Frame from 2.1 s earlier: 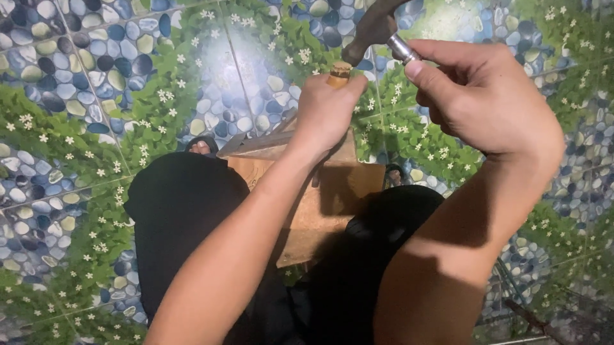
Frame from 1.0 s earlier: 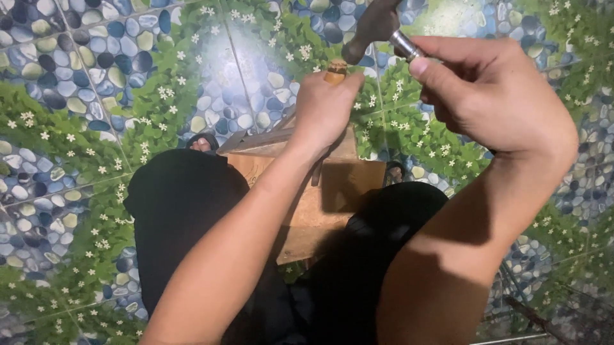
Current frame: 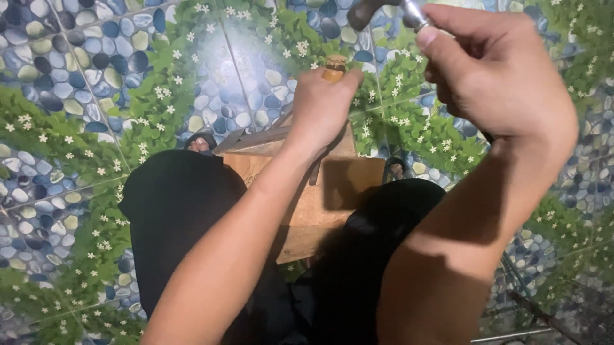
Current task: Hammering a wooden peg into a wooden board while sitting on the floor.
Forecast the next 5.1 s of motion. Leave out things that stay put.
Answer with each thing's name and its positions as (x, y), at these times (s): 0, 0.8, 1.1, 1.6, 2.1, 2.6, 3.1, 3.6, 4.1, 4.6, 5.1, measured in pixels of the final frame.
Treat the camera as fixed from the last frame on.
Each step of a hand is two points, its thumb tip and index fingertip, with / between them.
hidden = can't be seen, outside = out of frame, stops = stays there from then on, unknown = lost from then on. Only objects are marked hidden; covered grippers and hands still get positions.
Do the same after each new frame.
metal claw hammer: (413, 13) (399, 23) (403, 27) (420, 28) (413, 32) (418, 32) (419, 38) (410, 38) (401, 38) (402, 44) hidden
left hand: (358, 77)/(338, 95) (360, 78)/(340, 96) (362, 78)/(340, 97) (357, 71)/(332, 96) (358, 71)/(330, 94) (365, 76)/(339, 94) stops
right hand: (423, 38)/(399, 14) (413, 45)/(389, 25) (417, 46)/(391, 25) (434, 46)/(412, 21) (427, 48)/(403, 31) (430, 42)/(416, 44) (430, 49)/(422, 49) (427, 38)/(429, 67) (422, 42)/(435, 73) (426, 43)/(437, 77) (438, 42)/(455, 71)

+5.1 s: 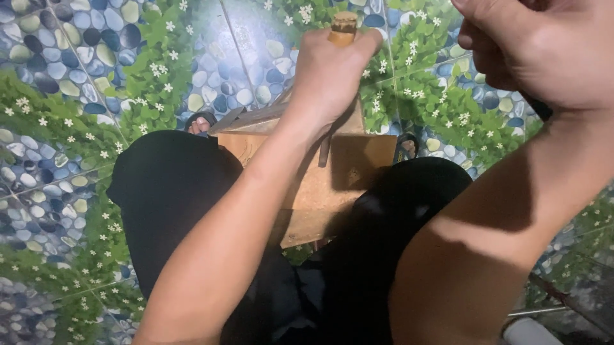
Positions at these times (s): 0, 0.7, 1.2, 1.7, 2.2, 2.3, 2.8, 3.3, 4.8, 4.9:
wooden-handled chisel: (341, 38) (341, 37) (342, 37) (342, 41) (341, 41) (342, 41) (342, 40) (344, 43) (320, 18) (330, 34)
left hand: (375, 44)/(344, 63) (377, 43)/(345, 65) (377, 45)/(352, 65) (375, 46)/(345, 67) (378, 46)/(354, 66) (379, 45)/(353, 66) (374, 46)/(347, 68) (377, 47)/(352, 66) (351, 11)/(338, 32) (358, 27)/(346, 48)
right hand: outside/(483, 29) outside/(466, 32) outside/(455, 41) (452, 1)/(464, 43) (459, 17)/(477, 48) (450, 11)/(473, 46) (449, 5)/(475, 39) outside/(479, 30) unknown

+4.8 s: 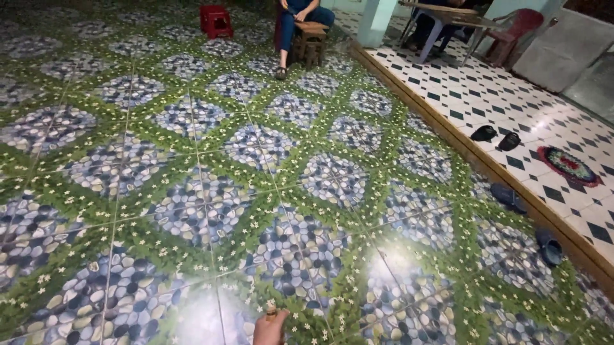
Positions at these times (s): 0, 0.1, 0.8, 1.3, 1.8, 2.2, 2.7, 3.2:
wooden-handled chisel: (271, 314) (276, 322) outside outside outside outside outside outside
left hand: (286, 309)/(281, 321) (290, 317)/(285, 329) outside outside outside outside outside outside

